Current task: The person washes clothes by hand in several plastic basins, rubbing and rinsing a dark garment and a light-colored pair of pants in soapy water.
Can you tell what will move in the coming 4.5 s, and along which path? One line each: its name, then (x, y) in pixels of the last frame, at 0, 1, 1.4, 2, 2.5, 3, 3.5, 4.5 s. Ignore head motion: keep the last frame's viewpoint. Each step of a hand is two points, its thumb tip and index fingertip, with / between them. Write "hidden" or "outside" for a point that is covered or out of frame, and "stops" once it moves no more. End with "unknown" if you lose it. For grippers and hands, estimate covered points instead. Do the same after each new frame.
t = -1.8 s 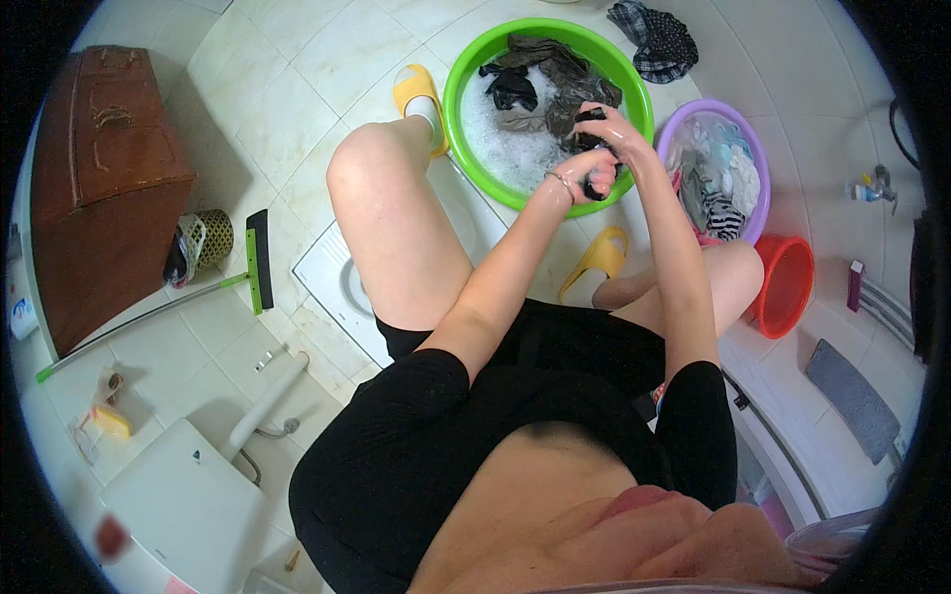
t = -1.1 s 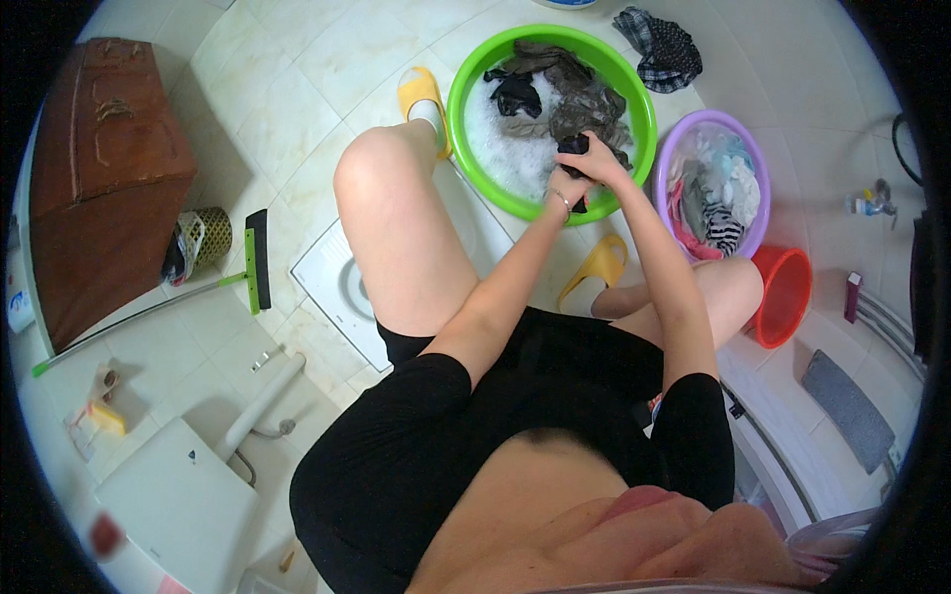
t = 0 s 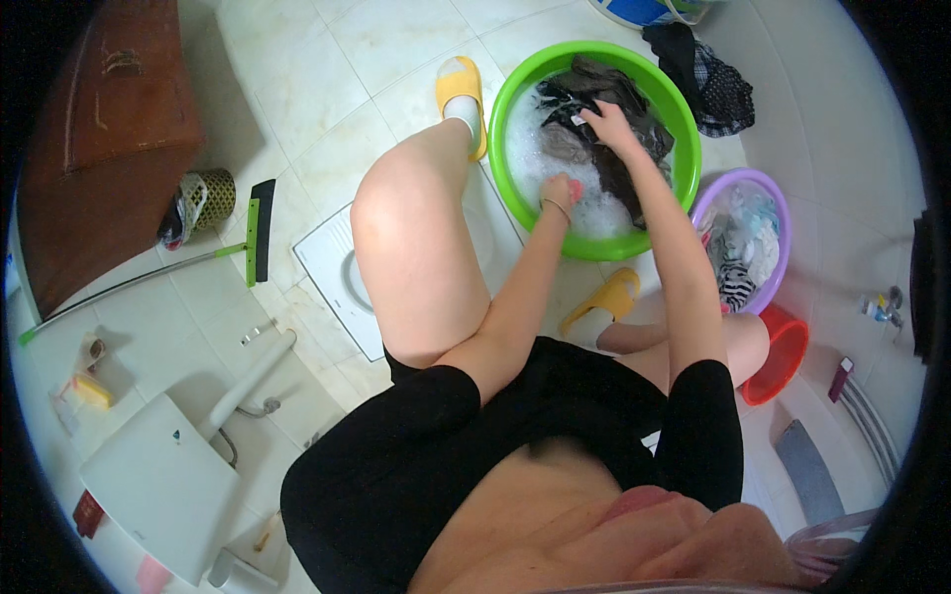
black garment with white label: (569, 104) (588, 187) (576, 172) (567, 186) (571, 181) (555, 174) (564, 187) (579, 188)
left hand: (564, 174)/(565, 176) (574, 194)/(559, 153) (561, 174)/(549, 157) (549, 166)/(530, 147) (556, 156)/(569, 164) (561, 187)/(534, 169) (547, 173)/(561, 179) (552, 234)/(532, 200)
right hand: (579, 111)/(585, 102) (599, 191)/(616, 172) (594, 176)/(608, 160) (581, 204)/(583, 198) (545, 196)/(543, 190) (577, 204)/(579, 202) (565, 190)/(558, 187) (615, 193)/(608, 185)

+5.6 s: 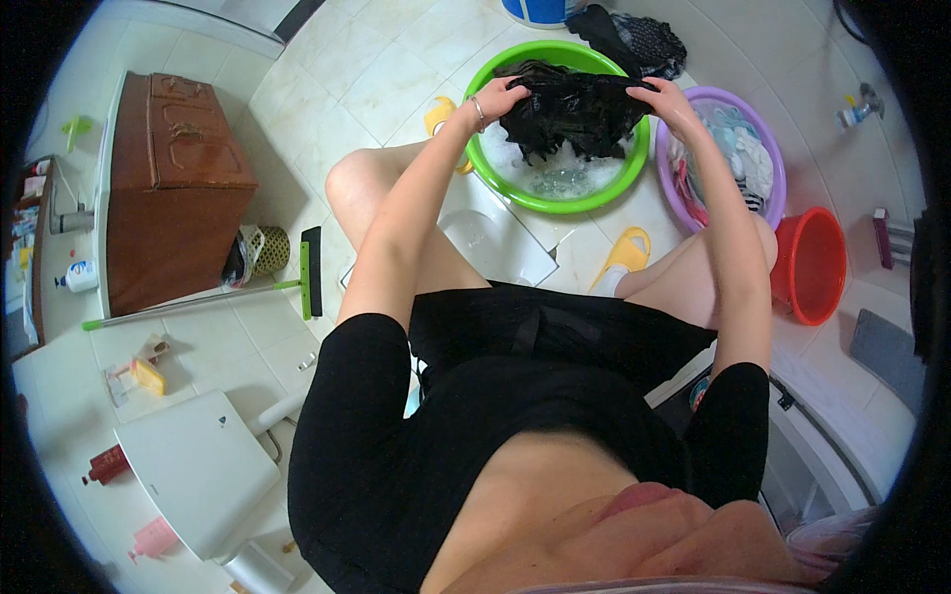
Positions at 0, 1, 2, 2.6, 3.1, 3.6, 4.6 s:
black garment with white label: (572, 110) (578, 201) (559, 198) (578, 166) (567, 120) (547, 144) (539, 168)
left hand: (530, 96)/(535, 98) (558, 170)/(558, 175) (544, 180)/(536, 185) (577, 132)/(575, 143) (574, 98)/(574, 91) (525, 109)/(525, 106) (544, 172)/(549, 172)
right hand: (631, 88)/(630, 86) (585, 178)/(589, 175) (567, 181)/(575, 180) (578, 119)/(581, 132) (592, 103)/(576, 107) (590, 159)/(587, 159) (539, 169)/(546, 169)

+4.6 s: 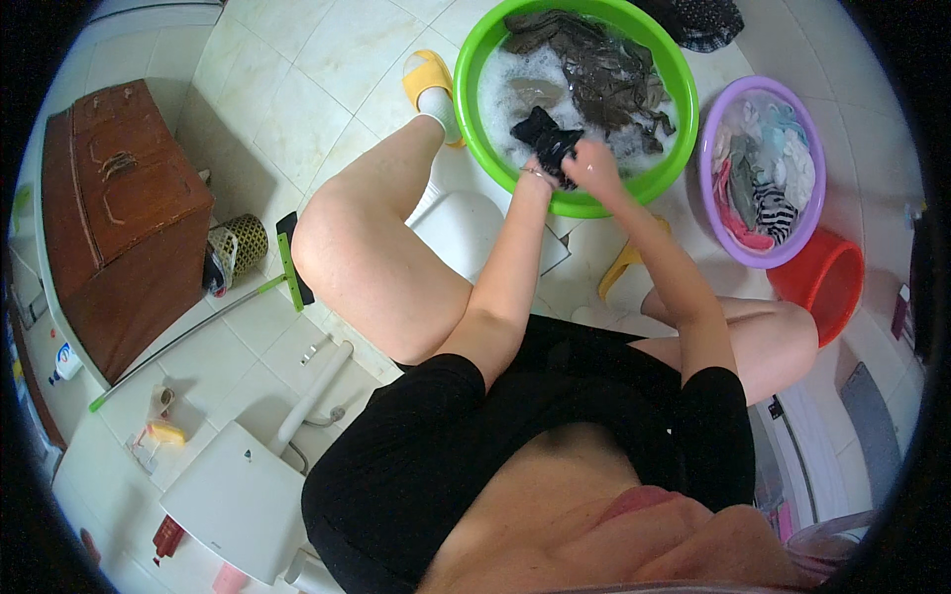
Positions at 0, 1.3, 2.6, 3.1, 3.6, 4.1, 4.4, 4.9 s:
black garment with white label: (551, 146) (554, 150) (556, 154) (565, 150) (575, 151) (580, 155) (558, 156) (553, 163)
left hand: (557, 146)/(562, 146) (555, 132)/(560, 132) (551, 134)/(559, 141) (557, 140)/(565, 143) (579, 134)/(587, 141) (579, 142)/(588, 149) (545, 140)/(531, 146) (542, 137)/(556, 136)
right hand: (555, 153)/(562, 150) (583, 167)/(587, 152) (582, 148)/(585, 145) (576, 139)/(580, 141) (610, 143)/(607, 146) (597, 140)/(602, 139) (587, 170)/(588, 155) (535, 170)/(543, 174)

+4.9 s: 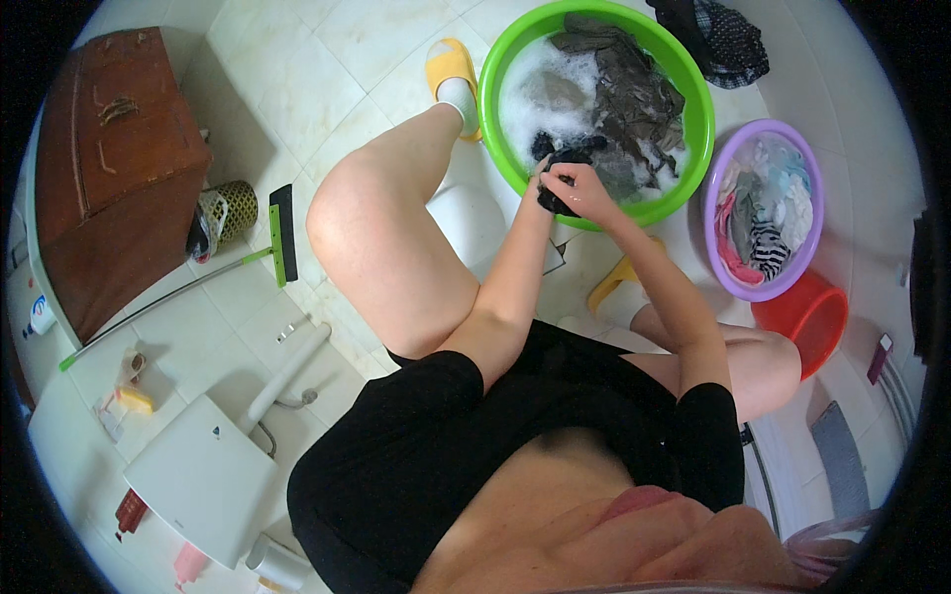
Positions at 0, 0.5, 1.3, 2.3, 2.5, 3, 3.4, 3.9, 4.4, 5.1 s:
black garment with white label: (563, 172) (575, 169) (580, 168) (584, 164) (555, 159) (606, 142) (560, 161) (568, 178) (553, 154) (557, 170)
left hand: (555, 145)/(568, 146) (564, 148)/(543, 141) (567, 156)/(564, 156) (567, 134)/(578, 150) (540, 142)/(535, 137) (600, 155)/(601, 137) (556, 138)/(533, 139) (549, 129)/(569, 136) (536, 137)/(532, 126) (563, 146)/(570, 149)
right hand: (547, 177)/(554, 182) (597, 181)/(603, 177) (600, 159)/(608, 164) (594, 145)/(607, 143) (575, 175)/(581, 161) (622, 124)/(600, 126) (573, 180)/(575, 157) (556, 166)/(552, 160) (583, 174)/(581, 163) (566, 159)/(558, 160)

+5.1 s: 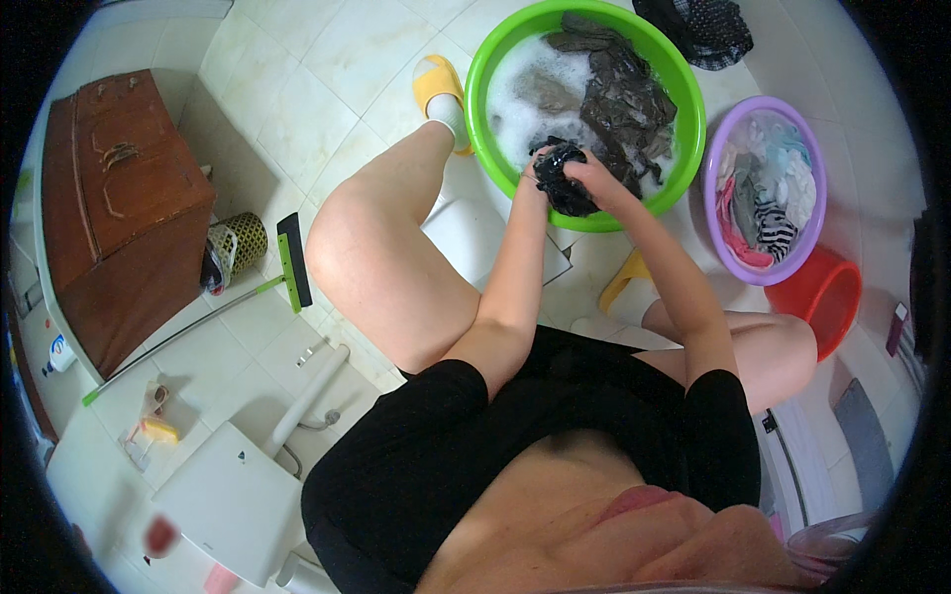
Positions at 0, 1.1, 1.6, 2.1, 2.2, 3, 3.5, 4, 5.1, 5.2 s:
black garment with white label: (563, 175) hidden (627, 165) (682, 165) (660, 150) (662, 160) (642, 146) (668, 148) (626, 152) (629, 152)
left hand: (568, 150)/(576, 153) (579, 176)/(571, 177) (599, 132)/(621, 157) (641, 129)/(666, 153) (640, 117)/(672, 151) (683, 165)/(687, 181) (654, 168)/(626, 136) (674, 135)/(707, 170) (650, 170)/(635, 180) (651, 173)/(635, 179)
right hand: (570, 164)/(563, 166) (585, 180)/(596, 168) (633, 172)/(622, 155) (709, 137)/(699, 123) (703, 113)/(690, 107) (672, 104)/(658, 95) (627, 119)/(655, 94) (718, 114)/(656, 81) (613, 116)/(625, 113) (614, 119)/(626, 119)

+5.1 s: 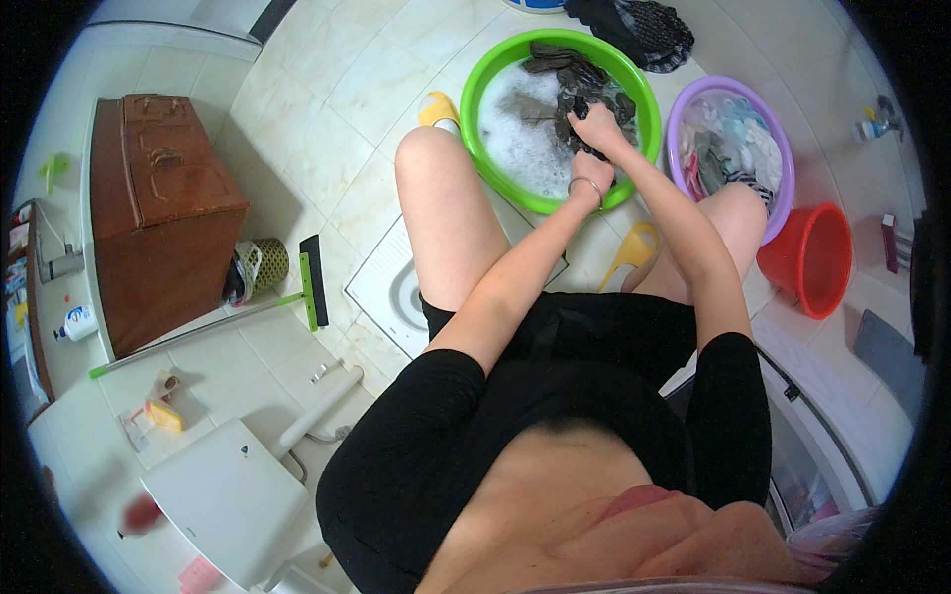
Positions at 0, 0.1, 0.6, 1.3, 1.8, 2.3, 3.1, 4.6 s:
black garment with white label: (587, 141) (591, 141) (591, 147) (642, 86) (627, 15) stops
gray-brown pants: (581, 83) (581, 83) (581, 83) (581, 83) (581, 83) (557, 96) (558, 115) (535, 108)
left hand: (612, 153)/(602, 166) (613, 156)/(602, 166) (611, 168)/(607, 169) (617, 130)/(606, 128) (570, 173)/(552, 183) (564, 182)/(543, 189) (576, 147)/(569, 137) (573, 188)/(552, 183)
right hand: (569, 112)/(581, 111) (571, 115)/(584, 116) (576, 128)/(587, 132) (661, 62)/(673, 53) (564, 141)/(557, 126) (554, 141)/(562, 143) (630, 91)/(621, 89) (546, 90)/(549, 96)

